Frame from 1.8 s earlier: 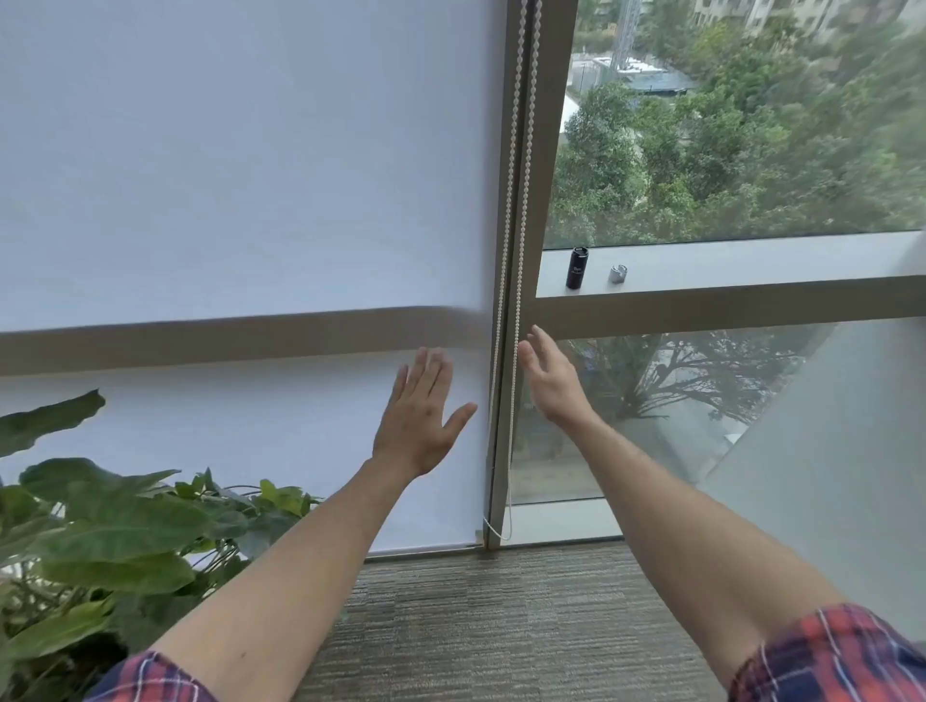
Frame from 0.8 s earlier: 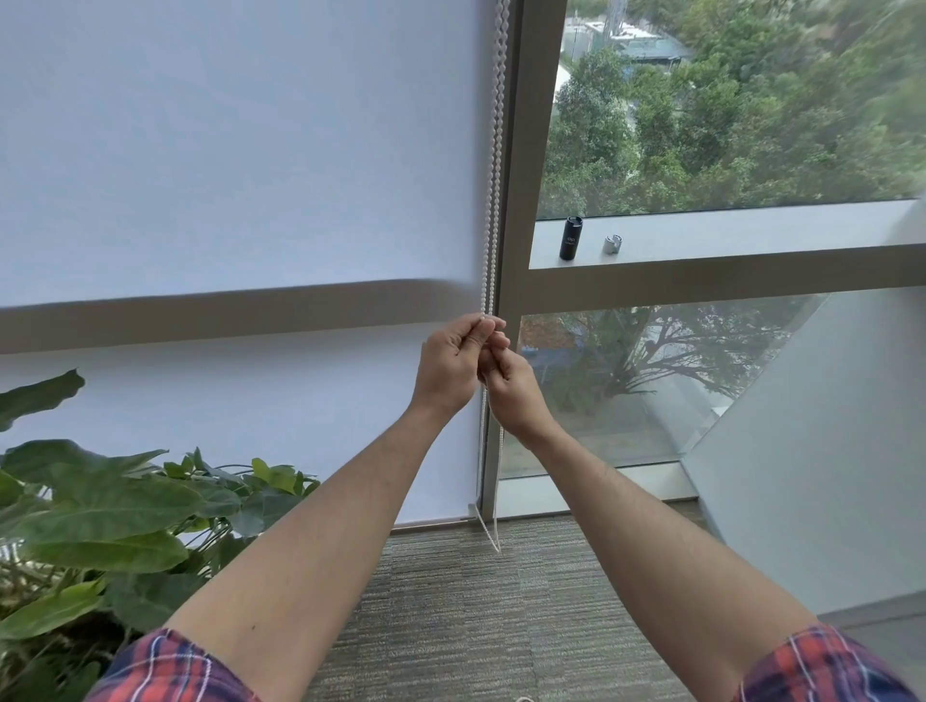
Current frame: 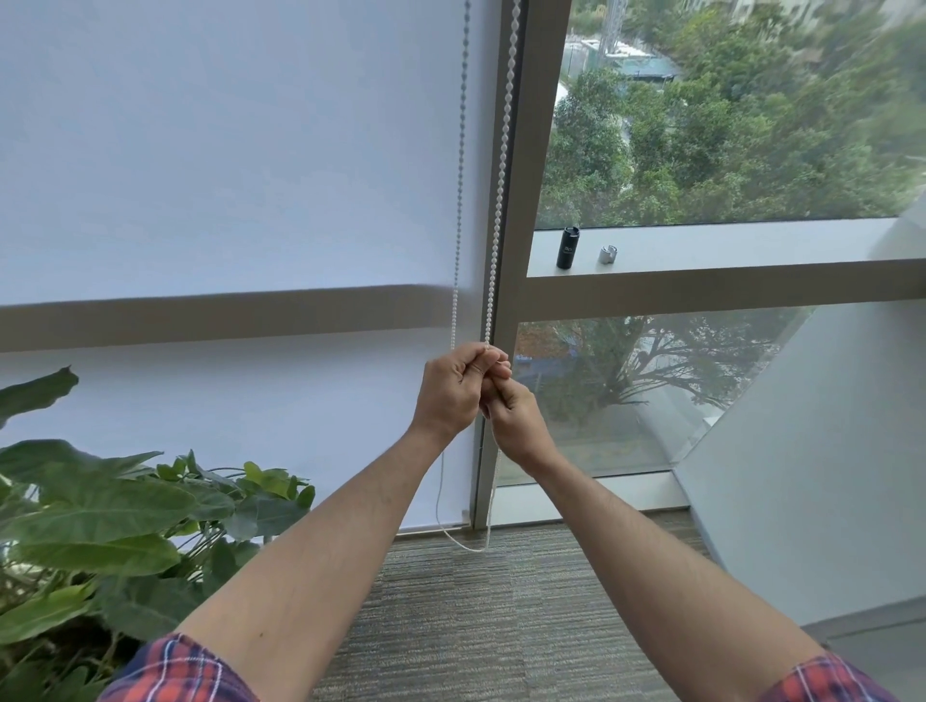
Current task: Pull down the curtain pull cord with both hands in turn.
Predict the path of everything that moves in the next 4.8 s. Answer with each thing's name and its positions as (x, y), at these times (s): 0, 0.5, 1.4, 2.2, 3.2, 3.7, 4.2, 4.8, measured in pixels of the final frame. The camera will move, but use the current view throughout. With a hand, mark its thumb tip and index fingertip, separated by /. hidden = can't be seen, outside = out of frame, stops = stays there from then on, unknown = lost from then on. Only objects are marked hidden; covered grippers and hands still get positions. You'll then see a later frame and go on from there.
white beaded pull cord: (491, 297) (511, 308) (519, 315) (511, 309) (513, 312) (509, 316) (509, 311) (516, 289)
white roller blind: (239, 261) (239, 257) (274, 256) (262, 243) stops
left hand: (491, 351)/(504, 358) (506, 366)/(516, 375) (465, 415)/(507, 410) (508, 343)/(517, 381) (506, 446)/(518, 472) (501, 332)/(534, 342) (504, 342)/(523, 380) (501, 405)/(514, 437)
right hand: (484, 386)/(467, 393) (517, 261)/(483, 267) (504, 366)/(496, 394) (486, 423)/(480, 450) (503, 350)/(486, 379) (498, 397)/(484, 426) (489, 421)/(480, 450) (513, 306)/(481, 324)

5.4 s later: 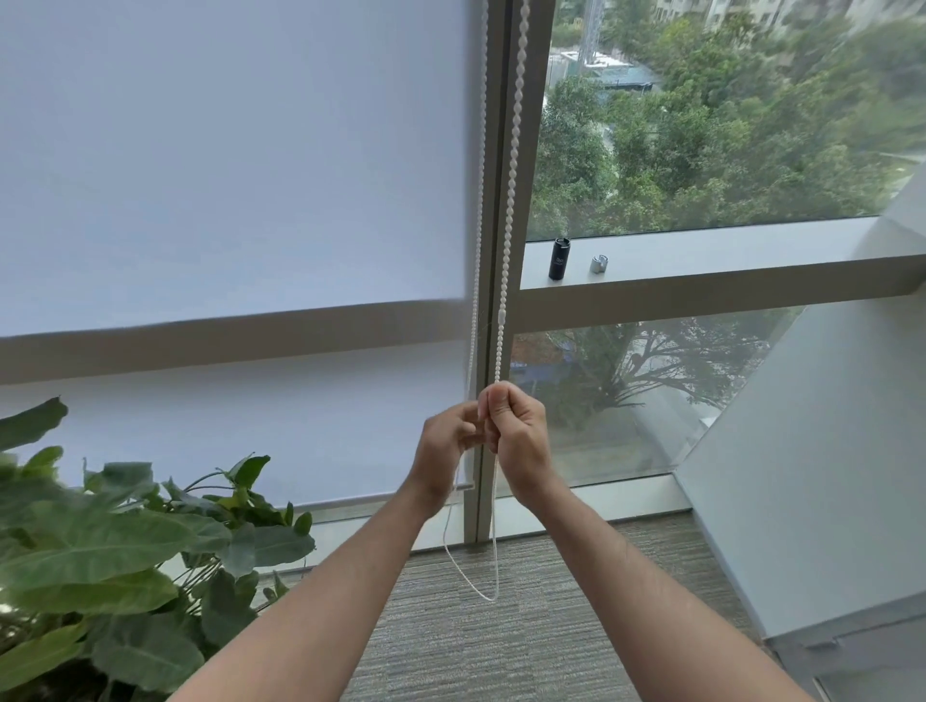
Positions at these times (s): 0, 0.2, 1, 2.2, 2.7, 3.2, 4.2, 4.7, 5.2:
white beaded pull cord: (501, 326) (500, 325) (498, 317) (522, 330) (520, 322) (512, 329) (514, 332) (506, 318) (508, 283)
white roller blind: (236, 253) (230, 253) (236, 240) (250, 230) (258, 222) (256, 216) (242, 203) (243, 181) (241, 166)
left hand: (478, 426)/(503, 429) (476, 357)/(509, 364) (493, 356)/(507, 394) (489, 369)/(518, 370) (517, 350)/(539, 387) (506, 395)/(520, 430) (502, 376)/(528, 371) (503, 369)/(520, 405) (495, 441)/(506, 472)
right hand: (491, 384)/(482, 417) (489, 408)/(477, 441) (527, 373)/(488, 385) (510, 404)/(502, 434) (499, 475)/(494, 504) (534, 365)/(495, 376) (499, 442)/(494, 480) (499, 446)/(480, 462) (515, 298)/(478, 315)

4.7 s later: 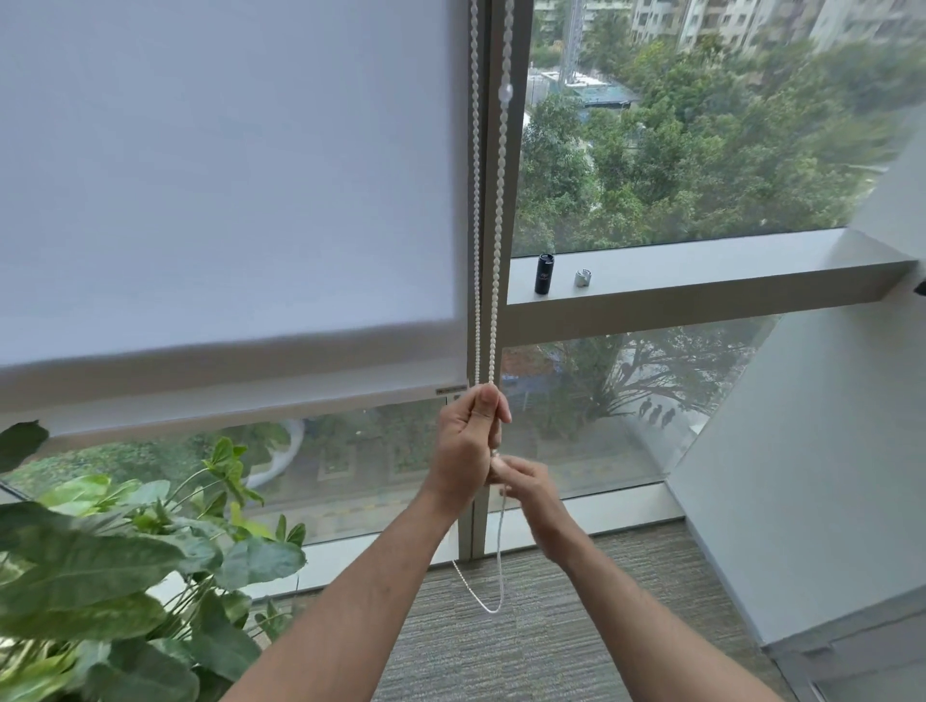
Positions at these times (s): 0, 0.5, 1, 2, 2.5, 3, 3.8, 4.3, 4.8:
white beaded pull cord: (493, 333) (495, 299) (496, 330) (491, 322) (498, 251) (496, 279) (482, 250) (510, 136) (494, 161)
white roller blind: (234, 207) (232, 192) (240, 189) (237, 139) (227, 111) (184, 50) outside outside outside
left hand: (492, 383)/(509, 418) (486, 454)/(498, 484) (470, 468)/(492, 456) (490, 386)/(505, 418) (492, 415)/(507, 441) (452, 291)/(490, 296) (482, 317)/(512, 352) (490, 363)/(514, 400) (480, 166)/(511, 176)
right hand: (490, 459)/(472, 475) (501, 314)/(466, 331) (491, 367)/(480, 400) (487, 428)/(464, 446) (498, 266)/(472, 302) (487, 334)/(475, 371) (532, 286)/(488, 290) (504, 149)/(474, 196) (484, 309)/(467, 342)

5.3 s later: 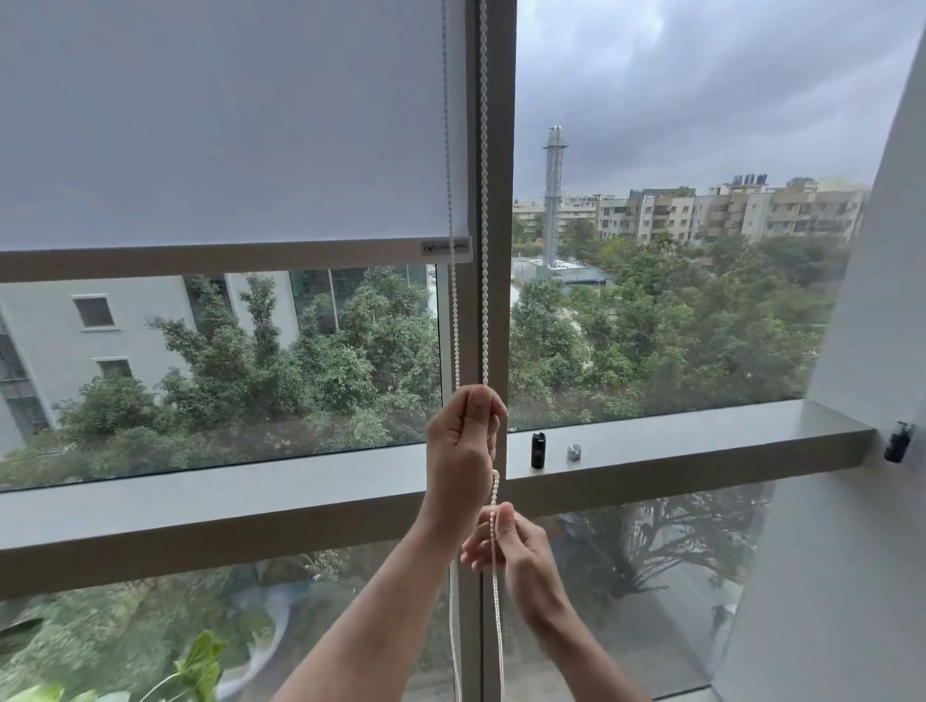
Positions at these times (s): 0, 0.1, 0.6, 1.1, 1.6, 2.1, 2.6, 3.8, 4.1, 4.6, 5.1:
white beaded pull cord: (485, 355) (485, 359) (483, 400) (495, 349) (494, 298) (490, 348) (483, 324) (481, 183) (466, 185) (479, 41) (511, 43)
white roller blind: (234, 136) (232, 124) (218, 114) (204, 65) (218, 34) outside outside outside outside outside hidden
left hand: (482, 390)/(504, 417) (485, 416)/(506, 445) (484, 446)/(505, 475) (466, 431)/(507, 449) (494, 310)/(522, 336) (490, 392)/(511, 418) (475, 388)/(507, 410) (479, 257)/(514, 284) (477, 250)/(510, 288) outside outside
right hand: (498, 499)/(464, 528) (520, 464)/(477, 486) (489, 285)/(457, 302) (493, 385)/(475, 417) (492, 454)/(478, 487) (528, 292)/(479, 303) (509, 221)/(482, 261) (520, 27)/(457, 50) outside/(435, 22) (473, 85)/(448, 138) (540, 31)/(453, 84)

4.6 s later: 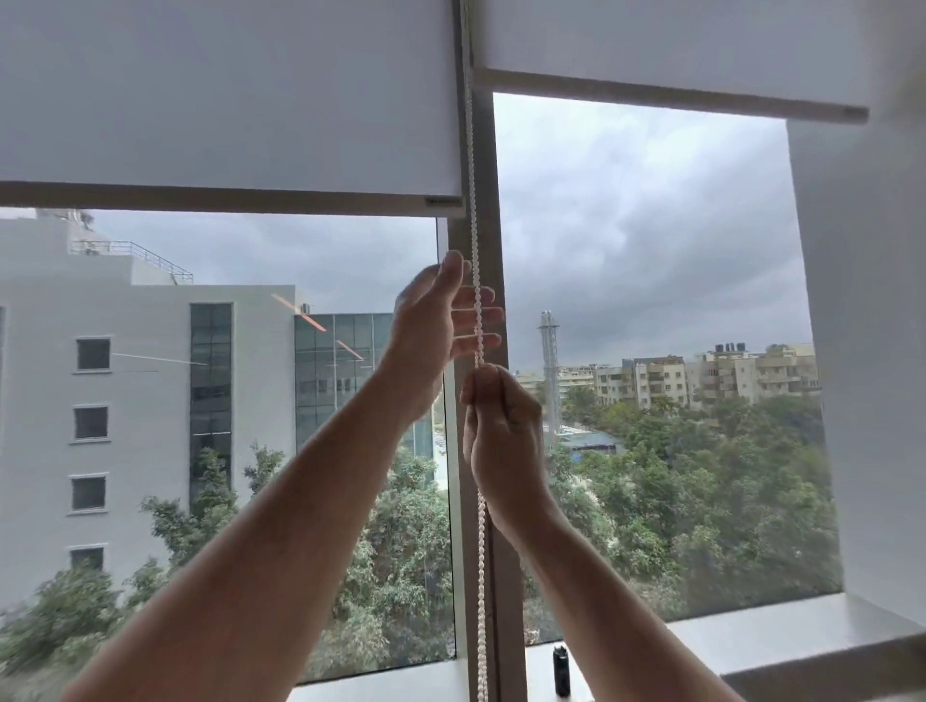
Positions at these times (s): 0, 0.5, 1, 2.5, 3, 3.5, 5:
white beaded pull cord: (480, 355) (501, 360) (479, 295) (483, 159) (457, 247) (456, 177) (459, 130)
white roller blind: (229, 106) (193, 32) outside outside outside outside outside
left hand: (454, 260)/(479, 273) (475, 215)/(513, 253) (485, 327)/(525, 367) (483, 186)/(522, 212) (468, 285)/(501, 317) (422, 93)/(455, 129) (428, 253)/(469, 267)
right hand: (477, 374)/(462, 412) (518, 348)/(464, 370) (471, 145)/(430, 168) (527, 123)/(469, 174) (472, 160)/(435, 124) (459, 196)/(424, 224) (460, 157)/(417, 143)

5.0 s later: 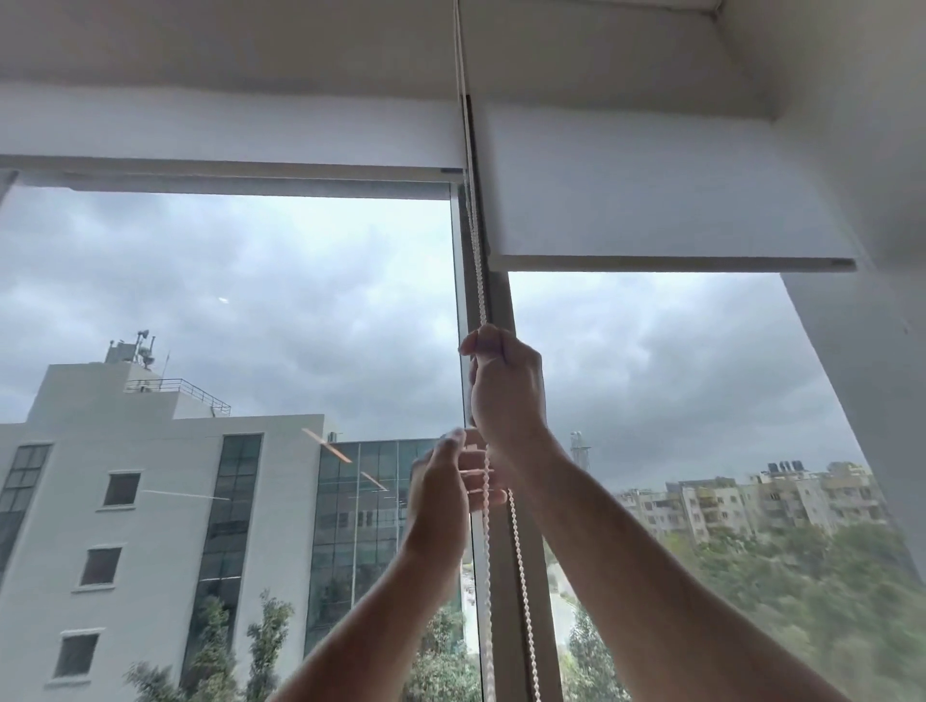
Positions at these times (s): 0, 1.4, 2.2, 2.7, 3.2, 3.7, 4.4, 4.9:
white beaded pull cord: (482, 333) (521, 343) (495, 317) (487, 276) (484, 318) (483, 369) (521, 628) outside
white roller blind: (231, 94) (208, 17) (221, 20) (214, 14) (195, 11) (238, 64) hidden hidden
left hand: (456, 432)/(496, 445) (521, 375)/(559, 395) (461, 274)/(480, 297) (485, 284)/(517, 310) (485, 346)/(519, 378) (490, 402)/(511, 436) (532, 697)/outside outside
right hand: (483, 351)/(446, 348) (512, 243)/(479, 271) (498, 342)/(469, 367) (491, 377)/(483, 426) (503, 292)/(475, 332) (476, 344)/(455, 343) (512, 632)/(508, 616) outside

